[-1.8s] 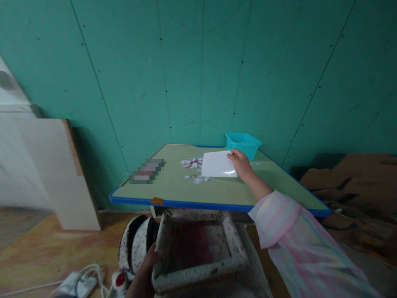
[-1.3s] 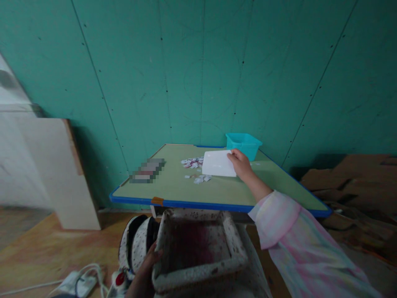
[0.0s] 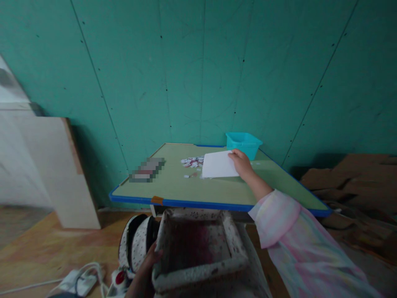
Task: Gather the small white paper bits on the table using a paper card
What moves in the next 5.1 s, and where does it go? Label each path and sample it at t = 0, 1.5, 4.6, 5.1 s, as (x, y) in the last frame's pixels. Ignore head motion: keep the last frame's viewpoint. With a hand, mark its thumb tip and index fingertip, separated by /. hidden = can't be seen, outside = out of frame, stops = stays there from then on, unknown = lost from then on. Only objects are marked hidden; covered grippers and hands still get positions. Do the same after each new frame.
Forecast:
white paper card: (220, 165) (195, 167) (197, 175) (196, 183)
speckled rectangular bin: (198, 248) (196, 245) hidden (192, 242)
pile of small white paper bits: (197, 165) hidden (210, 159) (210, 159)
right hand: (230, 154)/(232, 157) (204, 161)/(205, 165) (209, 169)/(209, 170) (207, 175)/(210, 175)

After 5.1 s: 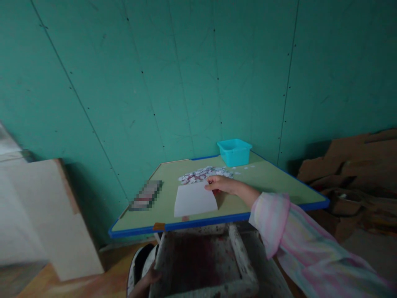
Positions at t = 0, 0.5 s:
left hand: (158, 260)/(167, 252) (169, 276)/(171, 256)

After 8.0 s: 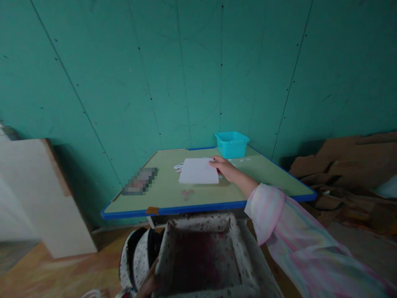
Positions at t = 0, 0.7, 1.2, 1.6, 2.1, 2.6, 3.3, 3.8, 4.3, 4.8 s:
white paper card: (199, 171) (196, 179) (206, 162) (213, 172) (224, 166) (197, 165) (212, 164) (199, 180) (226, 169) (202, 173)
speckled rectangular bin: (202, 258) (196, 252) (192, 247) (195, 247) (199, 248) (199, 248) (198, 246) (194, 246) stops
pile of small white paper bits: (178, 168) (178, 168) (178, 168) (178, 168) (178, 168) (179, 170) (188, 167) stops
right hand: (208, 163)/(209, 163) (204, 171)/(204, 170) (217, 157)/(218, 157) (221, 161)/(223, 162) (233, 157)/(236, 158) (204, 156)/(204, 155) (219, 156)/(220, 155) (209, 171)/(210, 169) (236, 162)/(237, 161) (211, 164)/(211, 163)

